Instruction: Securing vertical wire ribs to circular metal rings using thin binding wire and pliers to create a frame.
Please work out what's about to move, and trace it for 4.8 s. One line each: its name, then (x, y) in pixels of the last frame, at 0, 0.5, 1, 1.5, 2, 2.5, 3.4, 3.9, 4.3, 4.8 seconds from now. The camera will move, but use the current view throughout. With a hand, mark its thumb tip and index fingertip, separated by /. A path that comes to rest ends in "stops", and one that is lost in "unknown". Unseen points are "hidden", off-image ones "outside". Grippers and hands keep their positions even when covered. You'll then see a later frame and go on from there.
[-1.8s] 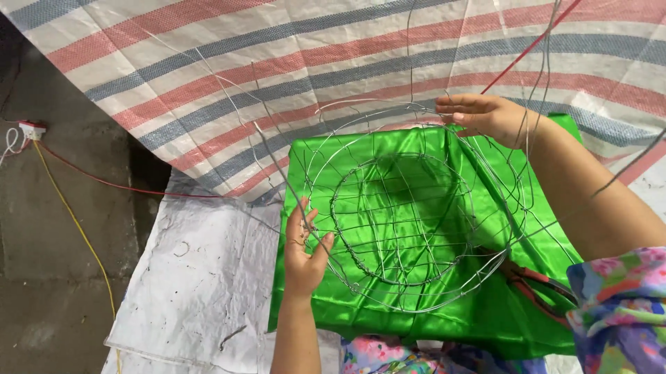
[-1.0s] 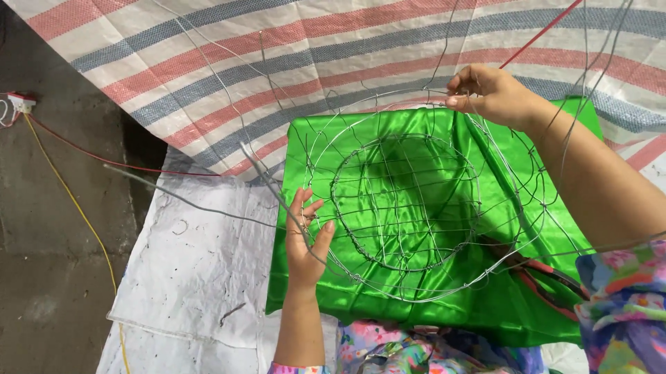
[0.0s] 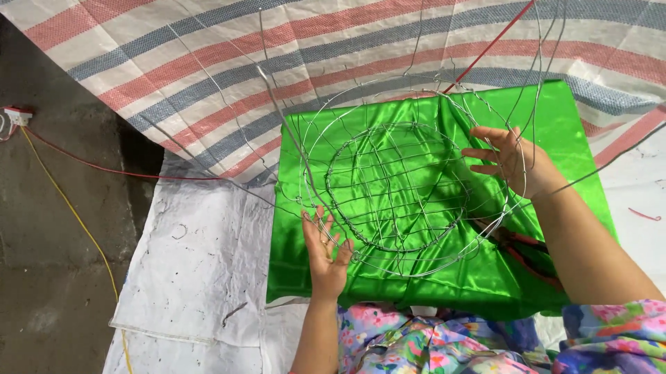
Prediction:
round wire basket frame: (401, 179) (394, 169) (389, 171) (401, 173) (396, 180) (396, 177) (401, 201) (406, 198) stops
left hand: (347, 243)/(304, 213) (325, 233)/(264, 205) (286, 227)/(241, 203) (285, 227)/(248, 197) (341, 258)/(289, 205) (359, 246)/(328, 223) (288, 241)/(277, 222) (314, 216)/(305, 187) (317, 211)/(319, 191) (314, 209)/(320, 194)
right hand: (514, 128)/(476, 131) (521, 120)/(492, 122) (539, 120)/(501, 118) (570, 148)/(542, 162) (540, 126)/(527, 148) (522, 126)/(497, 145) (499, 223)/(513, 206) (488, 225)/(520, 194) (491, 225)/(522, 192) (506, 237)/(510, 222)

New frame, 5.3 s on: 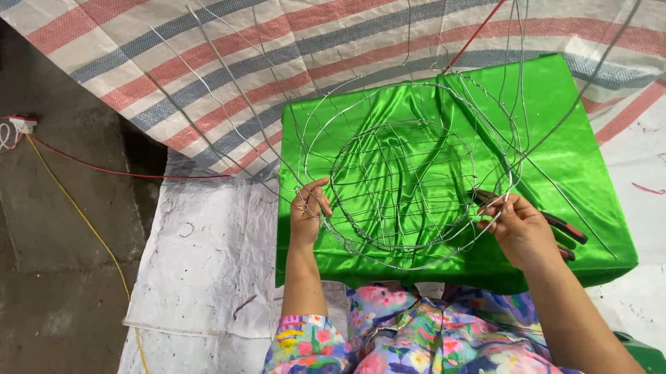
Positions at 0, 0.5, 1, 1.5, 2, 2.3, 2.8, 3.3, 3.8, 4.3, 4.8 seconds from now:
round wire basket frame: (408, 171) (403, 169) (402, 170) (400, 156) (400, 143) (402, 142) (400, 142) (402, 141) (402, 145) (415, 155) (411, 159)
left hand: (318, 190)/(328, 181) (311, 189)/(322, 181) (343, 259)/(348, 262) (405, 244)/(410, 228) (430, 235)/(438, 226) (429, 229)/(443, 228) (433, 231)/(421, 180) (429, 223)/(429, 182) (434, 228)/(433, 184) (363, 260)/(369, 249) (338, 220)/(328, 202)
right hand: (502, 204)/(501, 206) (503, 193)/(496, 201) (504, 189)/(498, 195) (503, 176)/(503, 181) (521, 149)/(507, 153) (521, 144)/(508, 151) (522, 140)/(508, 146) (523, 142)/(509, 151) (545, 136)/(509, 146) (534, 142)/(516, 156) (534, 149)/(515, 158)

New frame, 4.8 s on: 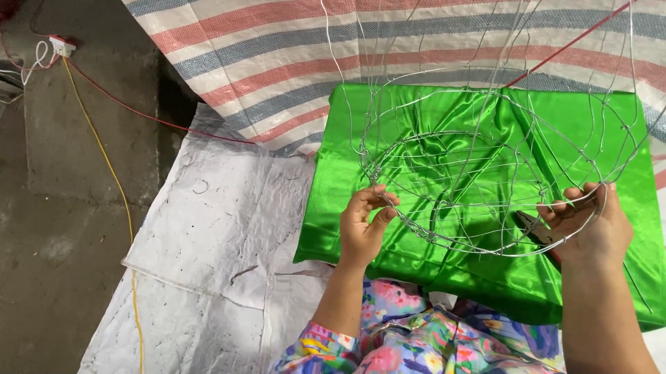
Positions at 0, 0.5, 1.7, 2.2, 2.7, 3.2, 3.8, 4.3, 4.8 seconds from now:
round wire basket frame: (479, 166) (486, 168) (477, 155) (493, 155) (501, 149) (507, 144) (501, 144) (505, 150) (520, 143)
left hand: (393, 210)/(384, 189) (424, 231)/(423, 195) (509, 235)/(503, 215) (503, 257)/(516, 195) (466, 228)/(460, 202) (478, 207)/(480, 193) (475, 219)/(477, 205) (410, 172)/(418, 155) (467, 188)/(438, 179)
right hand: (608, 185)/(585, 189) (612, 178)/(591, 183) (665, 168)/(664, 165) (520, 231)/(513, 223) (523, 219)/(524, 213) (487, 225)/(525, 219) (496, 218)/(520, 216) (526, 214)/(546, 214) (554, 208)/(574, 206)

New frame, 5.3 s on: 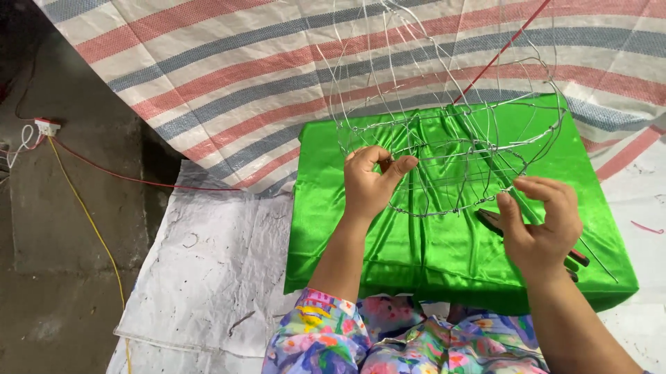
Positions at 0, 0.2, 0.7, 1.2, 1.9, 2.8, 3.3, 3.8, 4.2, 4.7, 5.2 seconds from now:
round wire basket frame: (447, 130) (452, 132) (461, 144) (465, 139) (439, 175) (442, 192) (450, 192) (437, 192) (415, 173) (409, 182) (411, 180)
left hand: (413, 165)/(390, 174) (420, 174)/(404, 175) (428, 187)/(425, 165) (428, 166)/(422, 160) (398, 218)/(390, 214) (397, 259)/(390, 248) (406, 260)/(397, 253) (383, 223)/(337, 204) (337, 182)/(306, 161) (304, 213)/(292, 185) (354, 201)/(317, 174)
right hand: (502, 192)/(519, 186) (481, 197)/(501, 179) (496, 194)/(499, 184) (511, 196)/(516, 183) (579, 179)/(551, 173) (549, 194)/(532, 191) (545, 120)/(524, 120) (526, 113)/(493, 127) (526, 122)/(491, 130) (563, 152)/(548, 107) (497, 146)/(483, 135)

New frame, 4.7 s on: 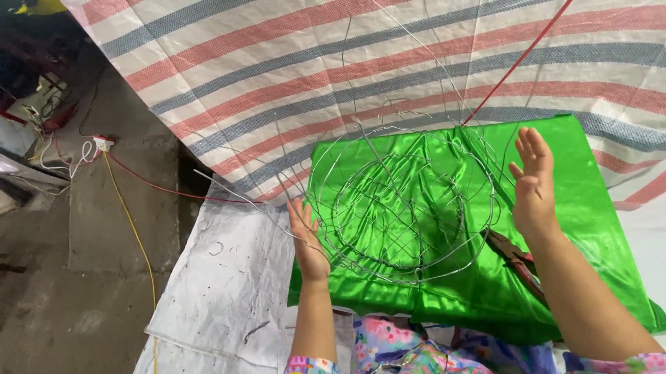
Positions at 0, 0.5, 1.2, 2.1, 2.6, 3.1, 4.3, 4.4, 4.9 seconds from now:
round wire basket frame: (401, 203) (399, 202) (398, 199) (393, 201) (388, 188) stops
straight length of wire: (509, 246) (509, 246) (509, 246) (509, 246) (509, 246) (509, 246) (527, 206) (528, 211) (539, 239)
left hand: (293, 230)/(288, 203) (340, 220)/(309, 195) (328, 282)/(306, 226) (316, 237)/(312, 222) (308, 207)/(286, 188) (362, 237)/(331, 216) (348, 289)/(330, 270) (350, 288)/(334, 271) (374, 294)/(369, 277)
right hand: (534, 180)/(530, 134) (479, 172)/(468, 160) (498, 167)/(493, 140) (485, 196)/(477, 185) (462, 210)/(458, 202) (452, 223)/(447, 214) (555, 230)/(561, 236) (565, 230)/(571, 237) (573, 253)/(587, 258)

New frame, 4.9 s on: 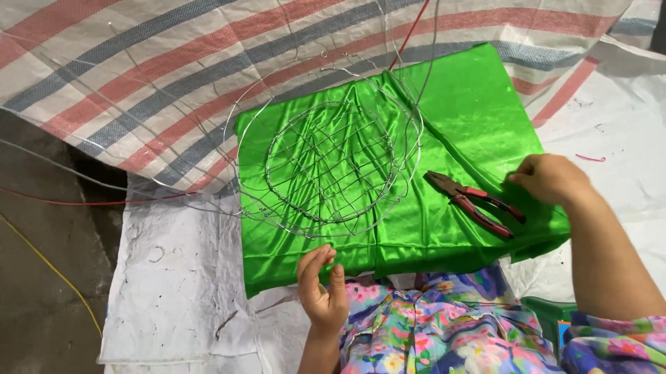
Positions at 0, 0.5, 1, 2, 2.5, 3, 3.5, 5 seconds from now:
round wire basket frame: (331, 156) (330, 153) (317, 138) (317, 136) (314, 136) (306, 120) (312, 129) (308, 124)
straight length of wire: (484, 171) (444, 213) (453, 90) (363, 143) (364, 116) (354, 91) (350, 92) (350, 82)
left hand: (336, 267)/(328, 251) (369, 227)/(368, 217) (343, 195)/(346, 196) (343, 194)/(347, 193) (336, 171)/(341, 169) (322, 149)/(325, 147) (332, 157)/(336, 156) (331, 154)/(334, 152)
right hand: (509, 176)/(520, 178) (455, 207)/(458, 199) (376, 185)/(379, 180) (366, 191)/(368, 188) (372, 167)/(374, 164) (357, 139)/(355, 137) (359, 135)/(357, 134) (356, 126)/(354, 124)

